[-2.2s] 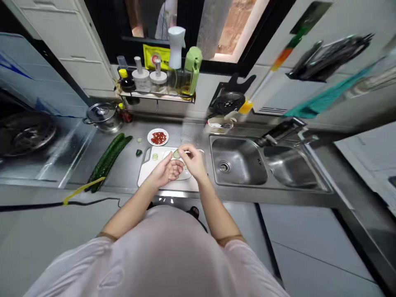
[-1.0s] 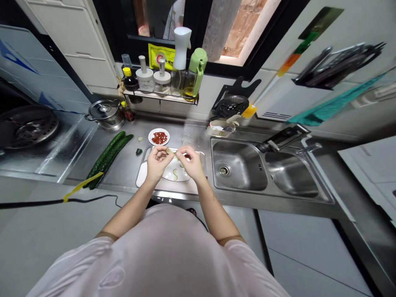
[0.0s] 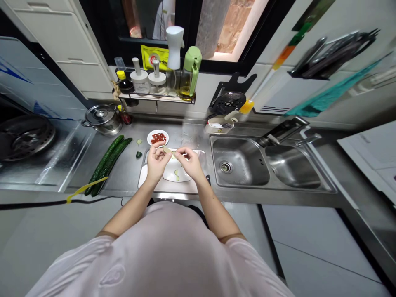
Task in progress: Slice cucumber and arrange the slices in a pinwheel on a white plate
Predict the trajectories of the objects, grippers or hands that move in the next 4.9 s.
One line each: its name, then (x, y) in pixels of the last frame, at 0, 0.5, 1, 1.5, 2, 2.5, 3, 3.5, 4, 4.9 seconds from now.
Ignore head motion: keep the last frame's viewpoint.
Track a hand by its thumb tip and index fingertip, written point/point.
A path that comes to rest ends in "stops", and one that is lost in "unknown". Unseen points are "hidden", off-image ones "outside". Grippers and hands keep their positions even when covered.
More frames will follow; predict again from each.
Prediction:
thin cucumber slice: (171, 152) (173, 153) (177, 165) (177, 173) (177, 174) stops
left hand: (172, 153)/(165, 144) (171, 153)/(166, 148) (175, 167)/(174, 163) (174, 175)/(174, 174) (174, 176)/(174, 175) (174, 176)/(174, 176) (172, 176)/(175, 174) (172, 179)/(177, 177) stops
right hand: (175, 153)/(176, 155) (177, 151)/(178, 154) (180, 163)/(182, 164) (179, 172)/(180, 173) (180, 173)/(181, 174) (180, 173)/(181, 172) (184, 172)/(184, 170) (184, 176)/(183, 175) stops

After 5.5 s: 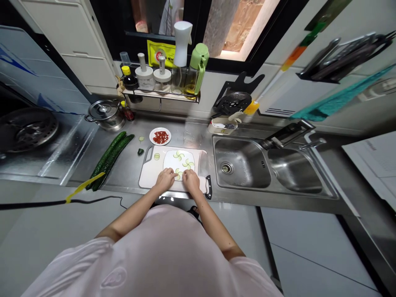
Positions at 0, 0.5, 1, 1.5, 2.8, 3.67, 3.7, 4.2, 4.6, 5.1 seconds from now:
thin cucumber slice: (157, 157) (157, 157) (156, 156) hidden (177, 157) (174, 157) stops
left hand: (173, 177)/(178, 176) (163, 164)/(164, 160) (156, 159)/(154, 157) unknown
right hand: (184, 174)/(184, 174) (190, 173)/(187, 171) (192, 174)/(188, 173) (191, 174)/(188, 172) (182, 157)/(179, 157) (178, 161)/(175, 159) (178, 161)/(175, 160) (177, 159)/(177, 161) stops

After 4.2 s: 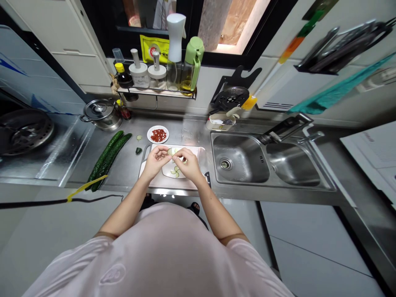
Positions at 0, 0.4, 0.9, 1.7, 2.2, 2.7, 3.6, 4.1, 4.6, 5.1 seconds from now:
thin cucumber slice: (171, 153) (171, 152) (171, 153) (169, 156) (168, 158) stops
left hand: (171, 157)/(168, 150) (171, 156)/(168, 149) (171, 156)/(168, 149) (167, 157)/(167, 153) (165, 158)/(167, 155) (165, 158)/(166, 155) (166, 158)/(167, 156) (166, 158)/(167, 156) (165, 158)/(166, 155) (161, 158)/(161, 155)
right hand: (175, 157)/(174, 159) (174, 156)/(174, 159) (173, 155)/(173, 158) (171, 159)/(171, 161) (170, 159)/(170, 161) (170, 160)/(169, 159) (169, 163)/(169, 161) stops

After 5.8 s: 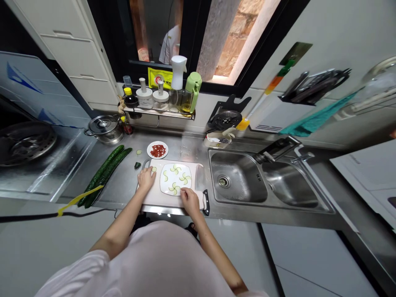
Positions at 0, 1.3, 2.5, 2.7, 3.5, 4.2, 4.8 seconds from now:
thin cucumber slice: (153, 170) (159, 162) (170, 168) (170, 169) (166, 167) stops
left hand: (155, 172)/(153, 168) (165, 163)/(163, 159) (165, 165)/(176, 180) (167, 163)/(175, 178) (168, 172)/(163, 166) (166, 170)/(159, 165) (166, 170)/(159, 165)
right hand: (183, 191)/(181, 190) (184, 173)/(182, 172) (174, 165)/(172, 168) (174, 165)/(173, 169) (173, 167)/(171, 170) (171, 168)/(171, 171) (171, 169)/(171, 172)

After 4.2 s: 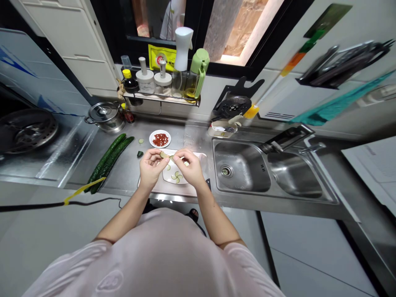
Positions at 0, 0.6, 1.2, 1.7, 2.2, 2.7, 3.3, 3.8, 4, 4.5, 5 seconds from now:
thin cucumber slice: (167, 155) (166, 155) (166, 155) (167, 155) (169, 159) (168, 164) stops
left hand: (169, 159)/(161, 153) (169, 159)/(161, 154) (169, 158)/(161, 154) (170, 157)/(162, 151) (166, 159)/(164, 157) (165, 165)/(163, 164) (164, 166)/(163, 164) (164, 164)/(164, 162) stops
right hand: (174, 157)/(174, 160) (174, 158)/(174, 161) (174, 157)/(174, 161) (175, 157)/(174, 161) (175, 159)/(174, 160) (173, 162)/(173, 164) (172, 162)/(172, 163) stops

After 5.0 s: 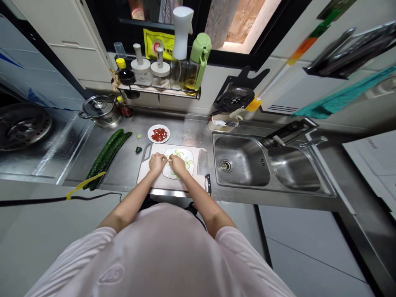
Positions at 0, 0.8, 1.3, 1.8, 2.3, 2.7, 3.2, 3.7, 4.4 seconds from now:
left hand: (167, 160)/(166, 160) (167, 159)/(167, 159) (166, 160)/(166, 160) (167, 163)/(169, 162) (167, 164)/(168, 163) (167, 164)/(168, 164) (167, 162)/(169, 162) (160, 150)/(162, 147) (161, 139)/(160, 139)
right hand: (170, 161)/(170, 159) (172, 161)/(171, 159) (172, 161)/(171, 160) (172, 161)/(171, 161) (174, 160)/(173, 160) (175, 163)/(174, 163) (182, 166)/(180, 166) (188, 168)/(185, 168) (189, 169)/(187, 170)

